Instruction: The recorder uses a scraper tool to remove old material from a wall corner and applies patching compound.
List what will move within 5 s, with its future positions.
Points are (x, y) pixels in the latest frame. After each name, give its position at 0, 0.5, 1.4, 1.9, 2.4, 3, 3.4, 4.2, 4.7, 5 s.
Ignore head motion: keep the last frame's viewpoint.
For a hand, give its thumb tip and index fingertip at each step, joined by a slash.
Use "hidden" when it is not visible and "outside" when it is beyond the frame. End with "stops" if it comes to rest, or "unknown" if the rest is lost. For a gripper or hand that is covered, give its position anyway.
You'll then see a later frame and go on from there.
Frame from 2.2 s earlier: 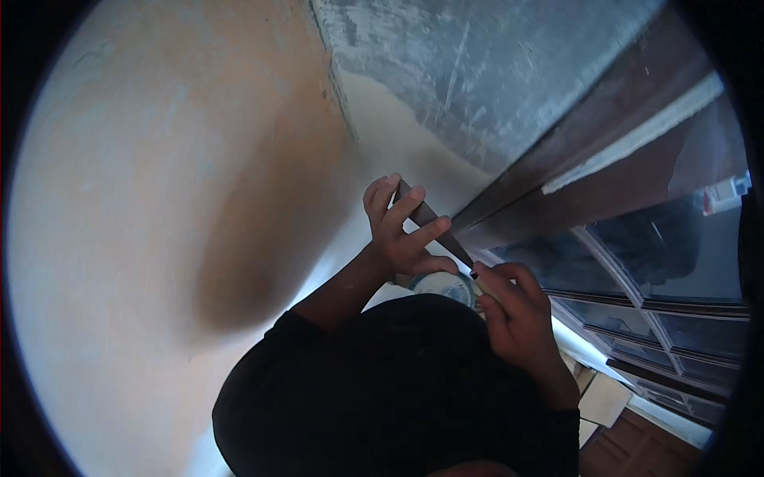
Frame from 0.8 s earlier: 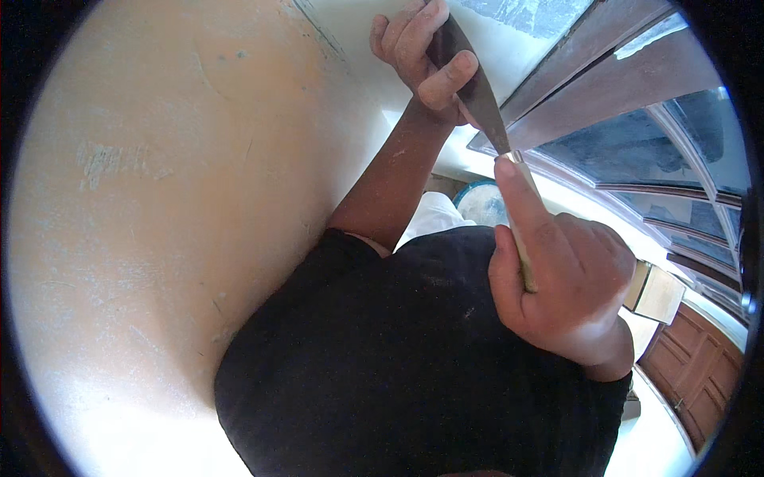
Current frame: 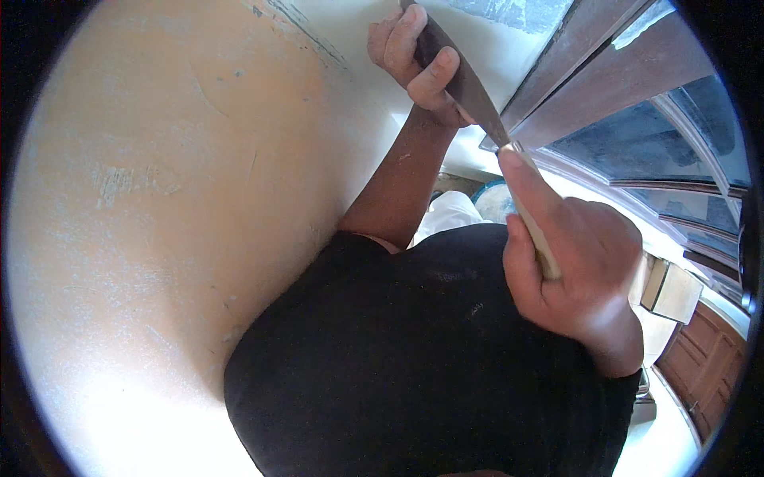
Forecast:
left hand: (468, 106)/(447, 58) (464, 104)/(434, 47) (488, 125)/(443, 56) (495, 135)/(448, 59) (497, 138)/(442, 51) (482, 113)/(439, 55) (491, 130)/(436, 51) (487, 131)/(426, 39) (484, 137)/(417, 38) (491, 133)/(426, 37)
right hand: (532, 215)/(512, 151) (524, 218)/(509, 155) (523, 221)/(508, 162) (525, 221)/(505, 170) (528, 221)/(510, 189) (523, 232)/(509, 214) (530, 229)/(518, 218) (527, 222)/(524, 214) (520, 229)/(517, 220) (522, 227)/(517, 214)

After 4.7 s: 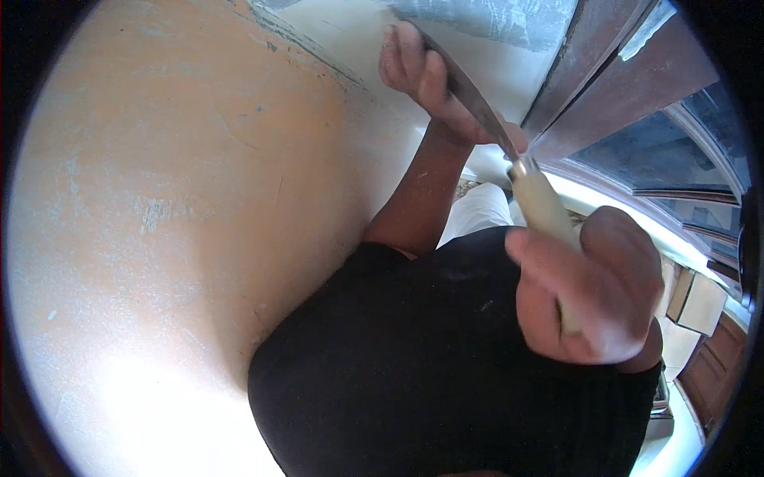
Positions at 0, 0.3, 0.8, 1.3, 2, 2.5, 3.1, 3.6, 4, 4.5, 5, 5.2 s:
metal scraper with wooden handle: (510, 151) (502, 147) (496, 138) (502, 149) (511, 149) (507, 151) (493, 145) (494, 149) (515, 159) (502, 155) (516, 158) (514, 157)
right hand: (531, 247)/(522, 241) (532, 245)/(523, 235) (533, 248)/(518, 238) (524, 251)/(519, 243) (539, 247)/(525, 234) (535, 245)/(523, 234) (526, 240)/(516, 228) (522, 240)/(506, 228) (530, 249)/(525, 243) (532, 247)/(518, 236) (546, 245)/(537, 231) (547, 245)/(534, 235)

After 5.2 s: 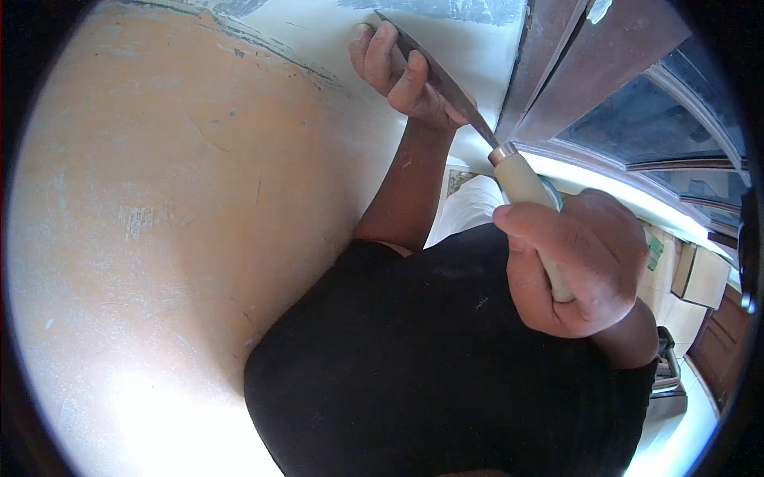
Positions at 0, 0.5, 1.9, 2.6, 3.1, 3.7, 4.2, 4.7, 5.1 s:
metal scraper with wooden handle: (492, 140) (485, 139) (492, 138) (496, 142) (479, 136) (477, 137) (472, 137) (459, 121) (581, 188)
left hand: (468, 115)/(422, 57) (465, 114)/(422, 54) (461, 114)/(425, 53) (452, 113)/(418, 55) (436, 103)/(403, 68) (438, 95)/(420, 68) (434, 93)/(417, 66) unknown
right hand: (534, 225)/(517, 215) (522, 227)/(505, 214) (535, 230)/(522, 224) (542, 236)/(523, 224) (528, 220)/(508, 214) (521, 231)/(499, 220) (511, 230)/(497, 218) (511, 221)/(489, 207) (616, 260)/(616, 258)

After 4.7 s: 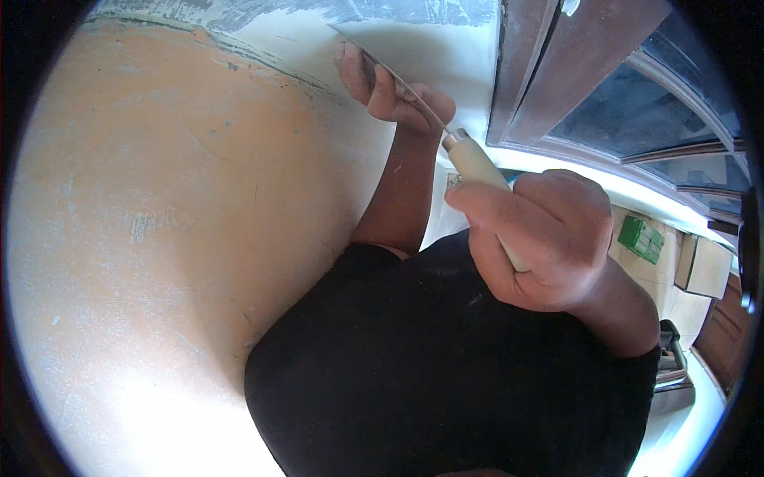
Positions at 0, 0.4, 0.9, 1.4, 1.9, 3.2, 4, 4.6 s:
metal scraper with wooden handle: (444, 128) (572, 184) (624, 195) (600, 241) (581, 203) (545, 177) (600, 208) (581, 232)
right hand: (502, 221)/(477, 209) (612, 253)/(611, 251) (656, 243)/(661, 237) (638, 257)/(630, 233) (612, 228)/(610, 206) (576, 209)/(571, 180) (624, 218)/(603, 220) (609, 240)/(594, 239)

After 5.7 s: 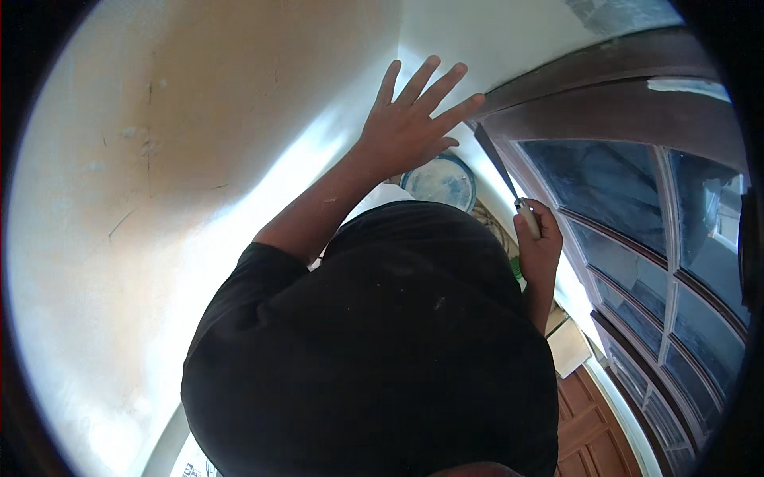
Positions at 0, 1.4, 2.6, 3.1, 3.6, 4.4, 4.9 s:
metal scraper with wooden handle: (509, 182) (547, 122) (558, 147) (553, 149) (551, 145) (548, 149) (548, 151)
left hand: (457, 144)/(480, 99) (531, 116)/(533, 18) (536, 140)/(558, 57) (537, 127)/(556, 72) (534, 121)/(553, 73) (528, 121)/(554, 65) (529, 124)/(551, 67)
right hand: (519, 216)/(526, 203) (537, 207)/(569, 162) (542, 212)/(571, 178) (544, 213)/(573, 179) (546, 211)/(573, 178) (541, 220)/(565, 181) (545, 227)/(571, 186)

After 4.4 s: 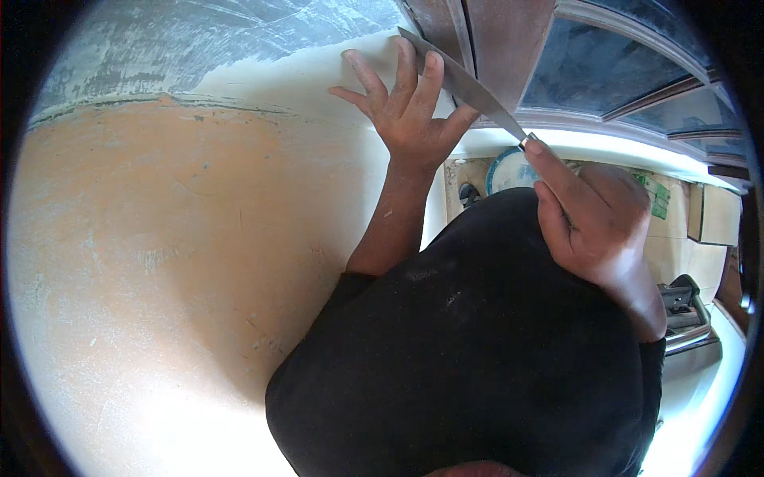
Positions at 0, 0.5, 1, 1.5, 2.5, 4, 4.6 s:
metal scraper with wooden handle: (509, 124) (510, 127) (506, 125) (504, 123) (511, 124) (483, 110) (482, 112)
left hand: (486, 108)/(440, 55) (488, 110)/(442, 58) (487, 114)/(445, 61) (479, 104)/(427, 54) (485, 109)/(443, 59) (436, 98)/(444, 63) (432, 103)/(444, 66)
right hand: (557, 188)/(534, 147) (563, 191)/(540, 146) (566, 191)/(544, 149) (561, 186)/(538, 143) (561, 187)/(546, 145) (526, 165)/(514, 113) (521, 167)/(512, 114)

